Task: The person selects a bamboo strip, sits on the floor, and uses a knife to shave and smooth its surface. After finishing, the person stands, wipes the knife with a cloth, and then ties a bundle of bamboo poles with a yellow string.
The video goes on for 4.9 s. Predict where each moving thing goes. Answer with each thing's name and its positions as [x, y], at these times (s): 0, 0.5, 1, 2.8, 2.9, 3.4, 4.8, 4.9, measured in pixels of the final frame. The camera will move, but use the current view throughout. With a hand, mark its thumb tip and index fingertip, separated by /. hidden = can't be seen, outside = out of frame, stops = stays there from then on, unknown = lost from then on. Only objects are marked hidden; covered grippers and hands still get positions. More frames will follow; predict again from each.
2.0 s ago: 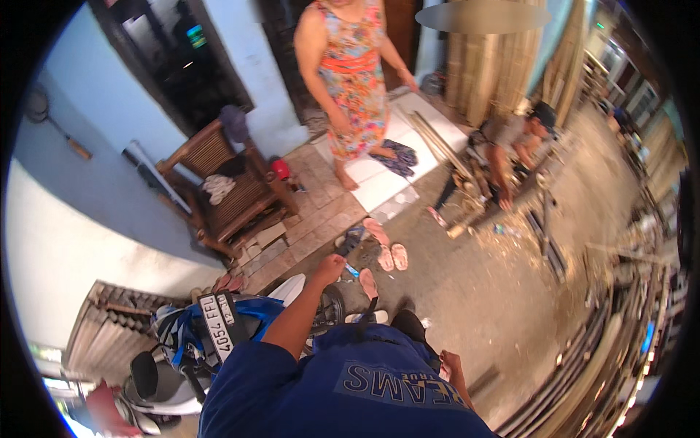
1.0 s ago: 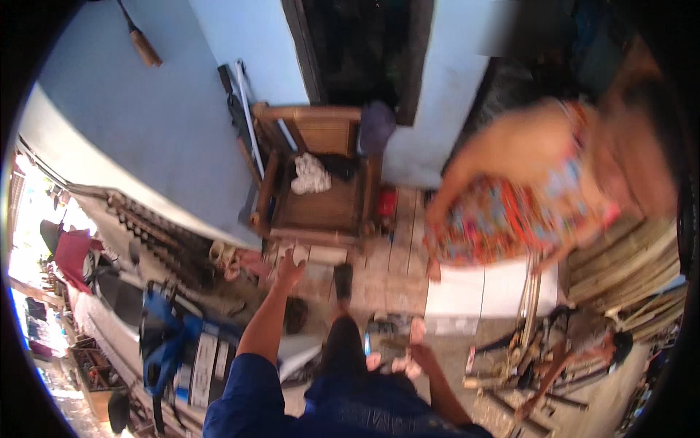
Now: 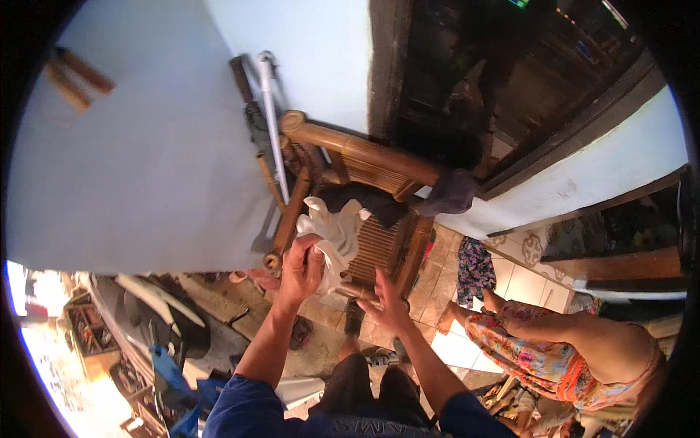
white cloth: [334, 235] outside outside [236, 427] stops
left hand: [319, 245]/[318, 237] outside outside [408, 429]/[407, 424] outside outside outside outside
right hand: [363, 304]/[378, 274] [289, 387]/[268, 384] [203, 419]/[204, 417] [310, 390]/[311, 380] [312, 432]/[314, 426] outside outside outside

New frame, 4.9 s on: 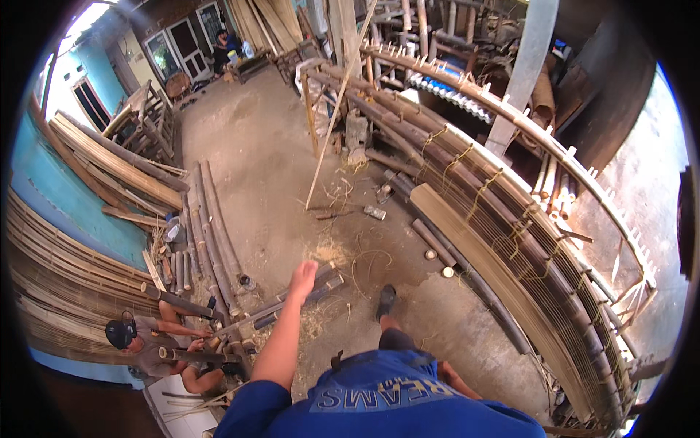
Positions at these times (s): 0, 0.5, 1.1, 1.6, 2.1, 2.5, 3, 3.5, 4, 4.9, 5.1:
long split bamboo strip: [341, 96] [341, 96] [341, 96] [359, 81] [346, 63] [369, 53] [426, 89] [491, 190] [504, 211] [537, 237] [563, 283]
left hand: [319, 263]/[316, 264] [312, 154]/[304, 156] [348, 80]/[336, 72] [361, 83]/[355, 77] [348, 66]/[350, 62] [368, 58]/[375, 65] [391, 26]/[413, 29] [508, 98]/[517, 110] [536, 150]/[529, 159] [551, 252]/[545, 257] [571, 309]/[568, 308]
right hand: [435, 366]/[433, 365] [441, 231]/[439, 235] [385, 203]/[385, 210] [339, 255]/[338, 261] [334, 227]/[335, 232] [366, 152]/[380, 162] [400, 222]/[412, 218] [435, 314]/[450, 335] [355, 366]/[350, 370] [541, 410]/[544, 407] [618, 388]/[626, 375]

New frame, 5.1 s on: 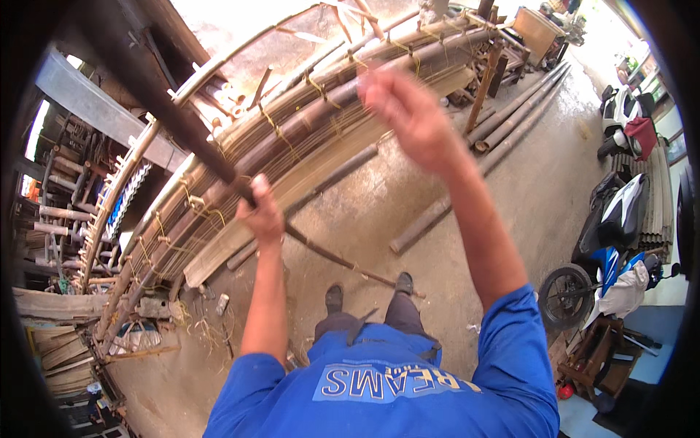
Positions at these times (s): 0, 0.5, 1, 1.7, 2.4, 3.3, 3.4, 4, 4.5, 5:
long split bamboo strip: [238, 184] [438, 209] [480, 301] [345, 171] [384, 288] [195, 298] [190, 294] [265, 183] [379, 205] [437, 243]
left hand: [257, 184]/[262, 180] [414, 225]/[404, 201] [471, 312]/[449, 296] [282, 176]/[341, 175] [218, 296]/[231, 298] [124, 282]/[133, 289] [122, 281]/[131, 285] [266, 192]/[268, 196] [360, 220]/[350, 207] [422, 256]/[414, 246]
right hand: [369, 98]/[364, 74] [665, 180]/[658, 192] [636, 320]/[633, 320] [355, 223]/[368, 230] [459, 267]/[438, 275] [422, 317]/[422, 316] [429, 318]/[430, 317] [446, 14]/outside [618, 92]/[610, 75] [596, 186]/[602, 177]

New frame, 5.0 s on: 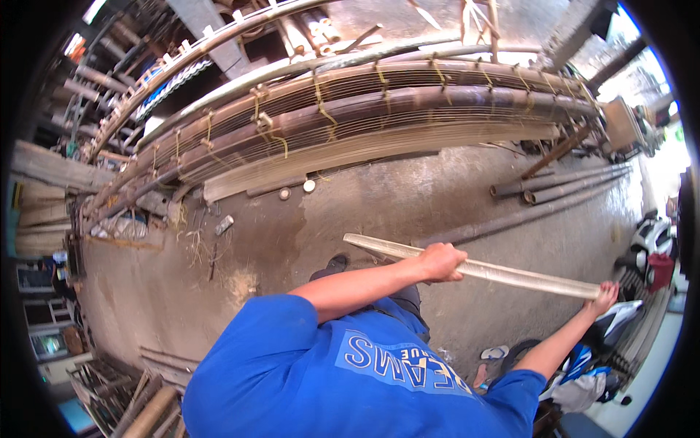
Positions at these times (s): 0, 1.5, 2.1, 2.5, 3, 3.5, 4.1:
long split bamboo strip: [465, 266] [165, 111] [381, 135] [414, 88] [426, 66] [406, 66] [383, 77]
left hand: [458, 276]/[454, 264] [248, 176]/[245, 157] [248, 211]/[245, 202] [281, 132]/[272, 126] [332, 74]/[319, 73] [336, 81]/[324, 84] [340, 91]/[332, 87]
right hand: [609, 283]/[616, 278] [318, 89]/[310, 92] [454, 104]/[437, 100] [485, 80]/[476, 77] [492, 74]/[488, 79] [481, 77]/[485, 84] [443, 82]/[443, 70]

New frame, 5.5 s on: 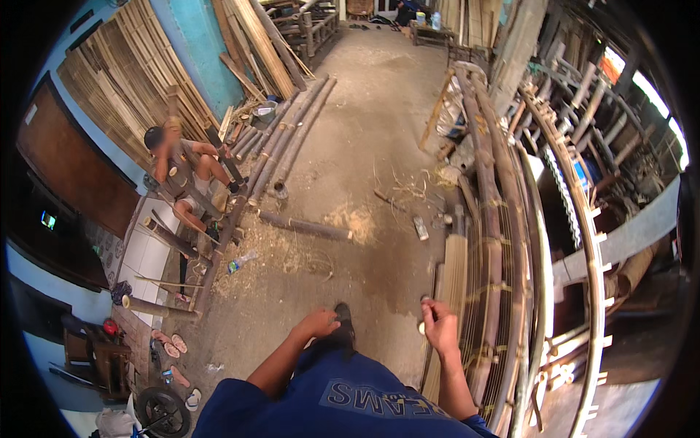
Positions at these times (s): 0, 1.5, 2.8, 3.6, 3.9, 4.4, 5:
long split bamboo strip: [501, 219] [501, 219] [501, 219] [501, 219] [501, 219] [501, 219] [463, 400]
large knife with wooden handle: [390, 201] [390, 201] [363, 191] [376, 284] [418, 317] [405, 400] outside
left hand: [338, 326]/[335, 318] [335, 173]/[335, 169] [340, 160]/[347, 157] [468, 218]/[476, 223] [511, 267]/[519, 274] [501, 369]/[513, 371] [497, 364]/[511, 363]
right hand: [425, 309]/[426, 305] [375, 207]/[381, 213] [366, 208]/[363, 215] [369, 284]/[364, 293] [402, 316]/[396, 320] [388, 392]/[384, 392] outside

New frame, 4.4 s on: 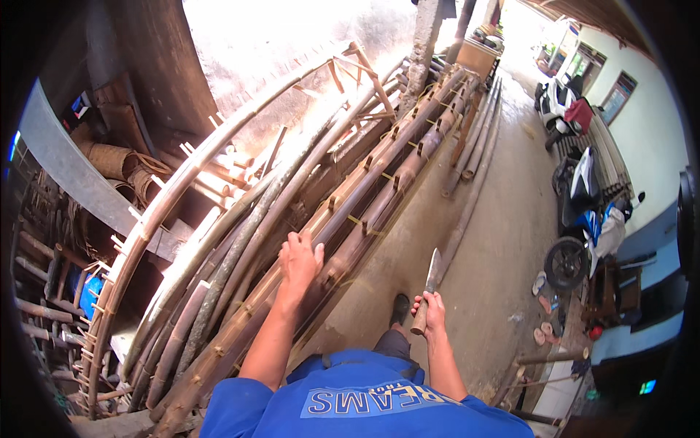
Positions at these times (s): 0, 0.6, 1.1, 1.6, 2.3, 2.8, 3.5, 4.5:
long split bamboo strip: [350, 204] [367, 183] [369, 182] [373, 179] [371, 180] [375, 175] [370, 180] [365, 182]
large knife with wooden handle: [430, 285] [412, 160] [395, 165] [399, 160] [400, 162] [418, 151] [416, 152] [384, 181]
left hand: [320, 250]/[307, 235] [320, 259]/[308, 248] [318, 263]/[307, 252] [319, 259]/[308, 251] [317, 260]/[307, 251] [324, 255]/[313, 248] [320, 257]/[308, 248] [319, 252]/[308, 245]
right hand: [425, 291]/[426, 292] [420, 174]/[418, 176] [411, 175]/[415, 181] [415, 170]/[414, 174] [413, 173]/[412, 179] [420, 169]/[420, 174] [415, 176]/[413, 182] [412, 198]/[406, 181]

